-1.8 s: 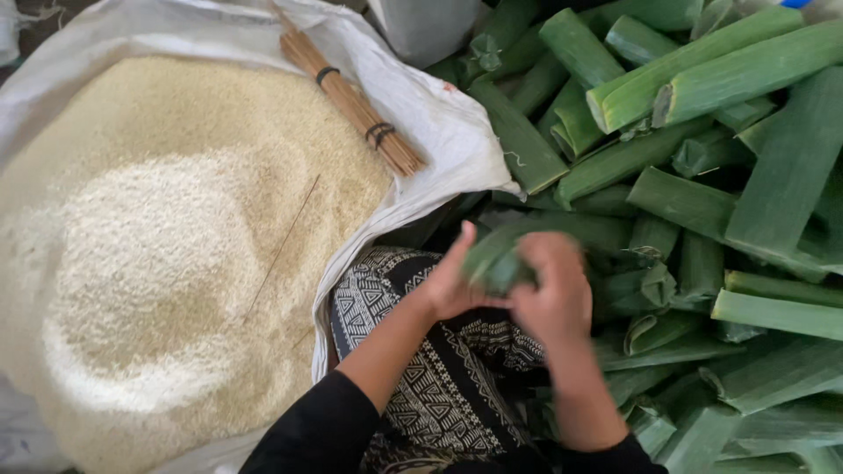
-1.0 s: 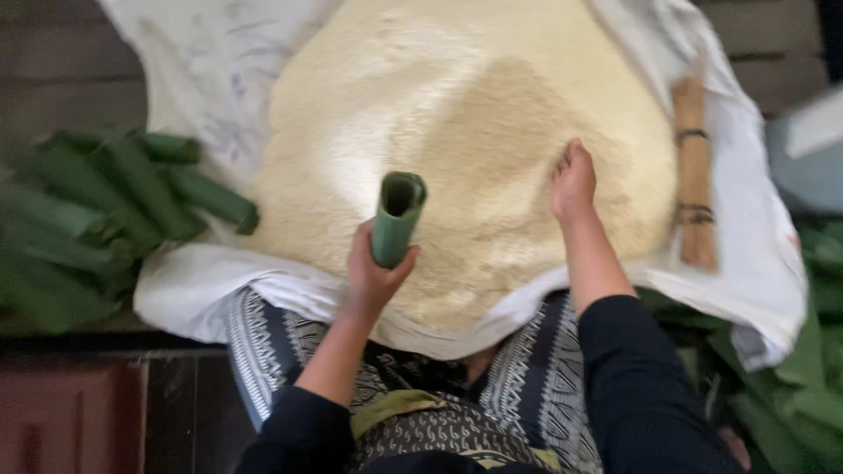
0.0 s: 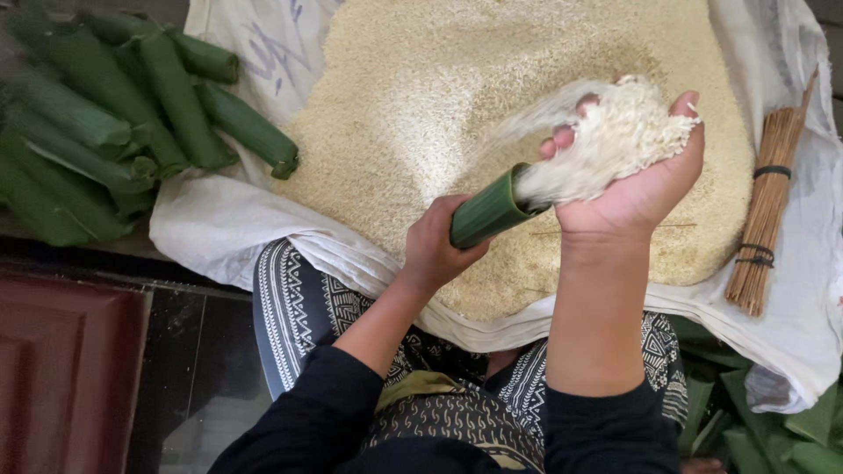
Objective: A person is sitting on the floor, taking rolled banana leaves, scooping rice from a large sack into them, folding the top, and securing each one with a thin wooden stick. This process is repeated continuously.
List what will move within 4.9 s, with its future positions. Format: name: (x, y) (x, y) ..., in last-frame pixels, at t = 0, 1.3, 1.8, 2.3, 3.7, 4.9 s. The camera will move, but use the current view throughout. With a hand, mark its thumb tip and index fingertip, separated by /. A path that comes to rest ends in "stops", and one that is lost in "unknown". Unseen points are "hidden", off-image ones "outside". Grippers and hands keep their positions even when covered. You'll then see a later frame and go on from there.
rolled banana leaf tube: (497, 208) (547, 245) (491, 384) (487, 419) (476, 398) (482, 415)
left hand: (488, 245)/(471, 205) (517, 307)/(492, 201) (524, 338)/(507, 308) (491, 363)/(515, 375) (510, 348)/(511, 332) (521, 375)/(511, 351)
right hand: (693, 110)/(622, 100) (579, 294)/(593, 308) (532, 320)/(534, 317) (548, 381)/(528, 374) (533, 286)/(532, 275) (553, 382)/(550, 368)

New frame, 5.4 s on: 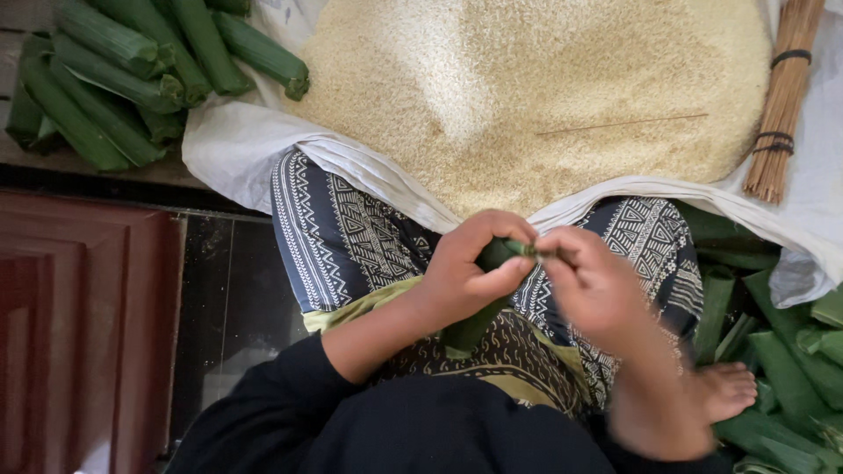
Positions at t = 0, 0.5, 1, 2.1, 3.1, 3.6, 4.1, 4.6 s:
rolled banana leaf tube: (485, 292) (490, 289) (486, 283) (39, 25) hidden hidden hidden hidden
rolled banana leaf tube: hidden hidden hidden hidden hidden outside (744, 312) (591, 140)
left hand: (533, 267)/(530, 249) (531, 256)/(528, 242) (487, 215)/(501, 228) (74, 3)/outside (446, 88)/(435, 62) (727, 306)/(749, 304) (760, 298)/(729, 312) (590, 197)/(587, 131)
right hand: (563, 245)/(550, 219) (565, 264)/(540, 255) (547, 241)/(531, 235) (221, 160)/(204, 119) (685, 325)/(706, 332) (782, 370)/(833, 347) (696, 342)/(736, 323) (672, 216)/(674, 189)

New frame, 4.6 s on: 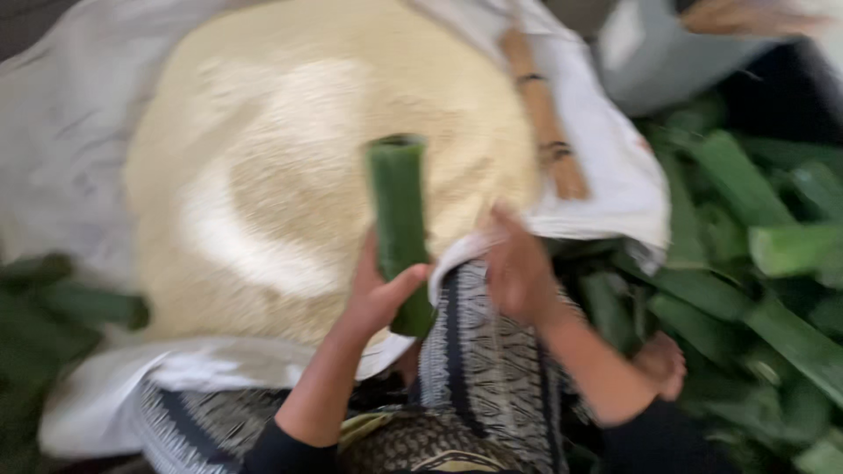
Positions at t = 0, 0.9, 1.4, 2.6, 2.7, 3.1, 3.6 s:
rolled banana leaf tube: (400, 230) (331, 243) (330, 247) (362, 321) (375, 381) (370, 417) (369, 414)
left hand: (426, 278)/(397, 222) (341, 287)/(298, 249) (336, 289)/(297, 254) (380, 357)/(380, 331) (381, 379)/(389, 357) (346, 363)/(351, 361) (335, 348)/(356, 332)
right hand: (506, 255)/(489, 236) (343, 104)/(299, 97) (279, 102)/(251, 136) (370, 289)/(364, 262) (353, 319)/(355, 293) (369, 360)/(364, 351) (366, 342)/(364, 354)

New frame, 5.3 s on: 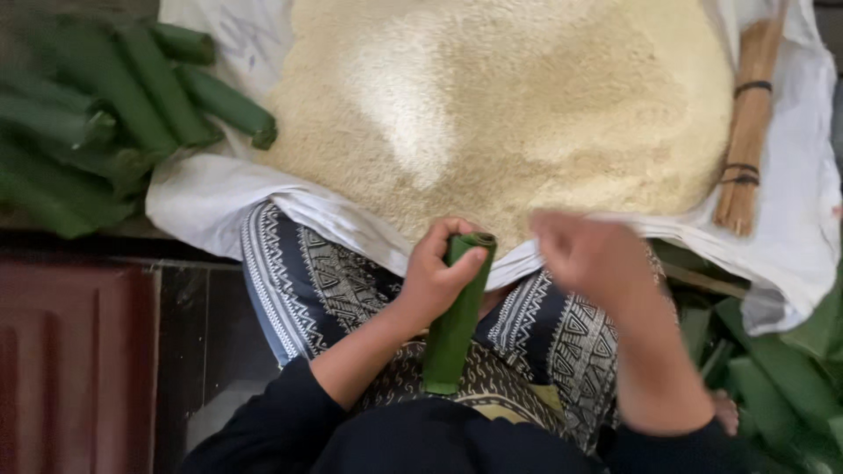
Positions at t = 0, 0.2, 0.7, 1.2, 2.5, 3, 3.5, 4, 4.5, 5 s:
rolled banana leaf tube: (458, 313) (457, 325) (462, 341) (473, 356) (472, 317) (492, 348) (476, 328) (431, 267) (6, 73) (71, 86)
long thin wooden stick: (632, 258) (629, 312) (523, 305) (621, 343) (541, 268) hidden hidden hidden hidden hidden
left hand: (484, 256)/(471, 241) (489, 270)/(476, 254) (502, 304)/(496, 288) (516, 330)/(515, 321) (513, 270)/(521, 267) (551, 320)/(565, 305) (514, 280)/(521, 267) (445, 290)/(420, 243) (98, 85)/(22, 72) (150, 100)/(88, 85)
right hand: (550, 230)/(556, 227) (525, 281)/(521, 283) (527, 311)/(516, 281) (557, 330)/(533, 319) (556, 279)/(543, 274) (560, 306)/(523, 226) (595, 245)/(588, 232) (451, 269)/(457, 235) (421, 216)/(419, 190) (540, 232)/(540, 210)

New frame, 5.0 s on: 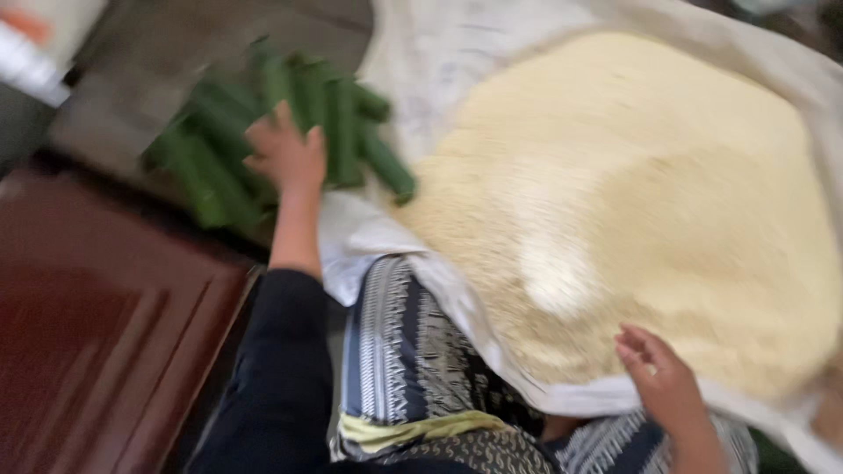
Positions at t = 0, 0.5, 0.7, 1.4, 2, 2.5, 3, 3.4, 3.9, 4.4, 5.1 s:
rolled banana leaf tube: hidden hidden hidden outside (598, 319) (559, 285) (589, 292) (595, 304) (597, 299) (623, 323) (558, 439)
left hand: (322, 132)/(283, 107) (539, 291)/(549, 274) (610, 326)/(625, 311) outside (574, 350)/(593, 297) (546, 321)/(547, 270) (567, 323)/(568, 276) (571, 328)/(575, 285) (570, 333)/(573, 283) (596, 369)/(590, 323) (581, 383)/(588, 388)
right hand: (624, 359)/(624, 337) outside outside outside (818, 347)/(805, 340) (671, 239)/(644, 229) (783, 239)/(736, 219) (826, 266)/(745, 252) (661, 307)/(684, 295) (653, 374)/(675, 351) (614, 413)/(605, 402)

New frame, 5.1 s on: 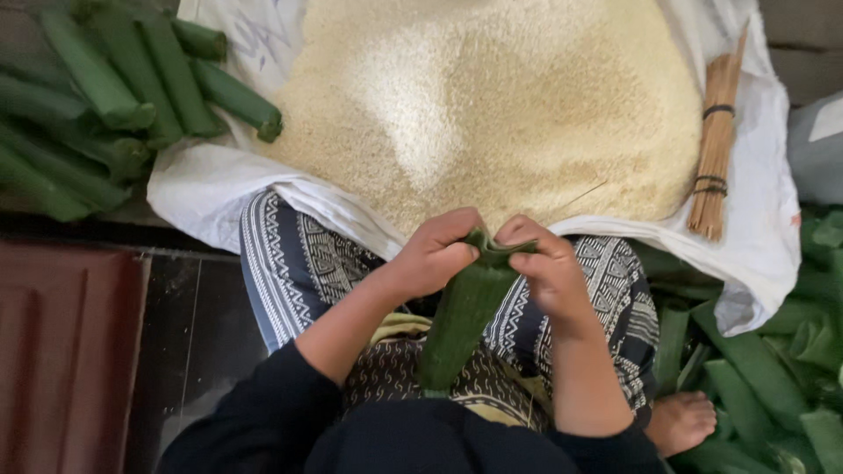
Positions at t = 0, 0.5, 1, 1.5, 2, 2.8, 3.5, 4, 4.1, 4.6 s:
rolled banana leaf tube: (466, 311) (465, 308) (455, 310) (458, 307) (453, 305) (458, 319) (459, 325) (460, 321) (450, 325) (470, 328)
long thin wooden stick: (569, 201) (569, 201) (569, 201) (569, 201) (569, 201) (520, 272) (606, 289) (583, 275) (589, 286) hidden
left hand: (476, 255)/(483, 256) (475, 251)/(490, 260) (472, 257)/(479, 241) (476, 257)/(481, 253) (475, 253)/(472, 246) (503, 287)/(500, 272) (503, 287)/(506, 279) (504, 280)/(502, 272) (490, 277)/(490, 276) (511, 304)/(517, 299)
right hand: (507, 269)/(501, 264) (524, 253)/(513, 265) (484, 240)/(485, 240) (499, 258)/(494, 251) (613, 167)/(610, 171) (522, 287)/(511, 268) (560, 289)/(555, 293) (553, 285)/(545, 283) (571, 291)/(564, 287) (537, 306)/(530, 282)

